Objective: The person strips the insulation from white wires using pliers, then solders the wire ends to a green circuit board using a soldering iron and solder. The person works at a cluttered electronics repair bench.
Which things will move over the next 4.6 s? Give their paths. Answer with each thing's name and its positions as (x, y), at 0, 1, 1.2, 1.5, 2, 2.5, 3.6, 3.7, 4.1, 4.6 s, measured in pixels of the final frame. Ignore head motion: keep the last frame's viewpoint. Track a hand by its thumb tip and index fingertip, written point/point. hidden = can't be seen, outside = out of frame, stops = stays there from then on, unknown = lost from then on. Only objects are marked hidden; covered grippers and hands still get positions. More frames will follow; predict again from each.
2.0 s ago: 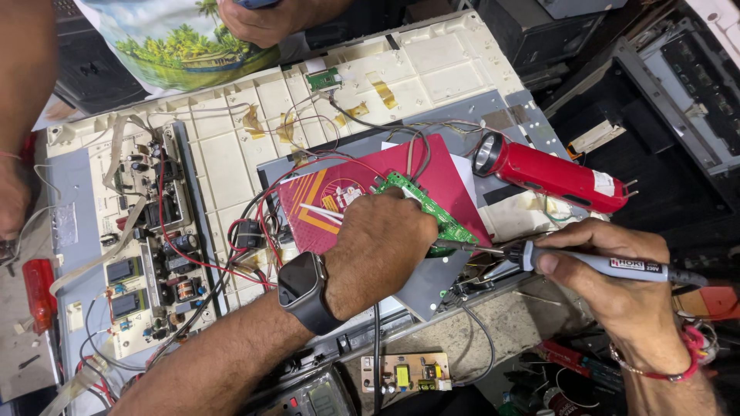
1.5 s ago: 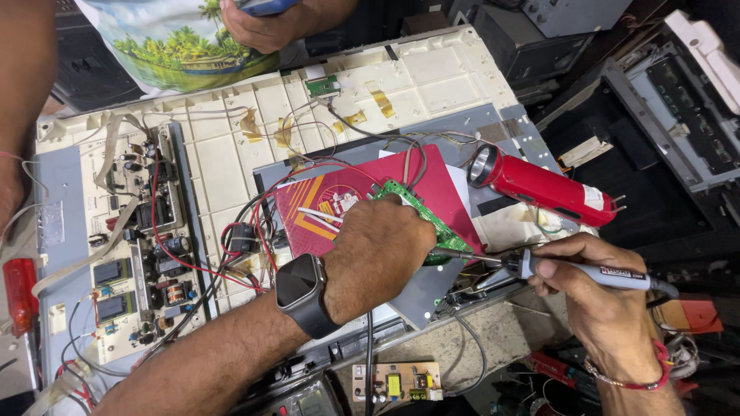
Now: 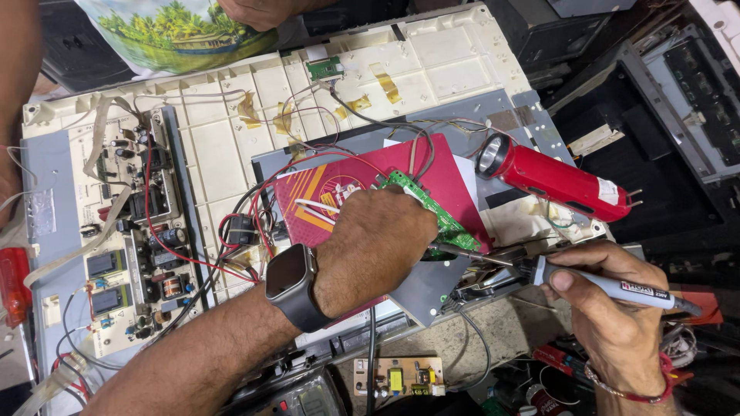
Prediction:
soldering iron with pale blue handle: (567, 276) (562, 287) (561, 288) (643, 289) outside outside outside outside outside outside
white wires: (319, 209) (321, 208) (321, 208) (322, 211) (286, 220) (300, 207) (392, 260) (387, 259) (375, 259) (360, 266)
left hand: (402, 243)/(403, 242) (399, 241)/(402, 242) (401, 242)/(404, 242) (403, 243)/(406, 243) (376, 254)/(380, 248) (374, 249)/(388, 237) (391, 262)/(401, 242) (385, 259)/(395, 239) (367, 266)/(381, 241) (351, 276)/(365, 253)
right hand: (563, 277)/(558, 263) (553, 287)/(553, 267) (551, 288)/(552, 269) (651, 296)/(644, 282) outside outside outside outside outside (732, 254)/(730, 265)

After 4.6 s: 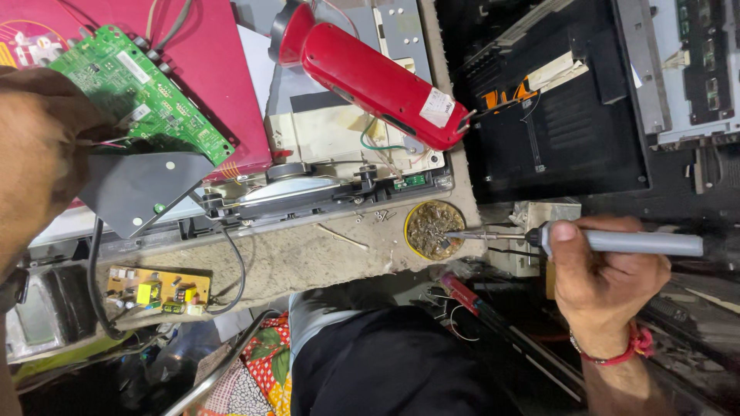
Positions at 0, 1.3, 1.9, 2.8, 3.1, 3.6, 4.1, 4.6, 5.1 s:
soldering iron with pale blue handle: (572, 239) (549, 195) (544, 194) (547, 198) (548, 197) (543, 194) (546, 191) stops
white wires: (106, 143) (106, 135) (104, 136) (95, 133) (89, 134) (88, 133) (86, 132) (91, 128) (97, 134)
left hand: (89, 153)/(112, 128) (93, 144)/(115, 115) (84, 141)/(110, 112) (80, 138)/(107, 113) (67, 145)/(101, 119) (69, 135)/(102, 114) (71, 144)/(108, 119) (76, 128)/(102, 106) (73, 144)/(108, 118)
right hand: (563, 222)/(569, 238) (531, 182)/(543, 194) (528, 182)/(540, 196) (528, 183)/(541, 196) (530, 183)/(545, 196) (524, 180)/(537, 198) (532, 175)/(543, 195) (536, 171)/(544, 195) (540, 173)/(547, 195)

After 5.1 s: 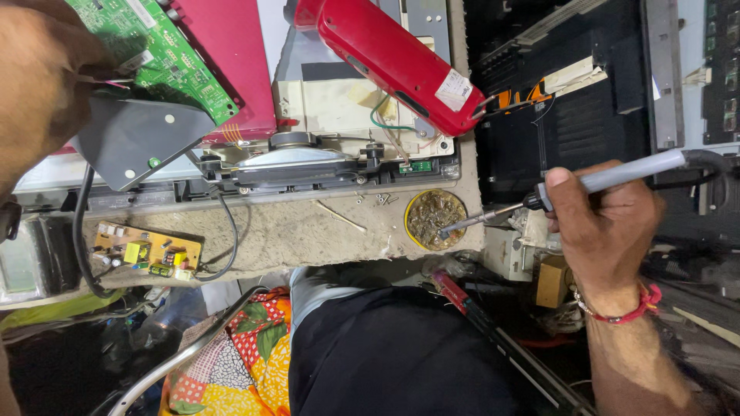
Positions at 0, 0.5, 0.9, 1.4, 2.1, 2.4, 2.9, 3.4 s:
soldering iron with pale blue handle: (564, 191) (589, 196) (610, 194) (515, 165) (294, 99) (245, 71) (216, 65) (212, 65)
white wires: (104, 81) (114, 86) (111, 76) outside outside outside outside outside
left hand: (79, 89)/(117, 66) (90, 93)/(120, 64) (91, 81)/(129, 42) (60, 54)/(103, 48) (49, 40)/(56, 35) (61, 43)/(49, 22) (45, 29)/(65, 21) (54, 32)/(66, 17)
right hand: (558, 170)/(562, 194) (597, 174)/(591, 195) (641, 167)/(629, 188) unknown

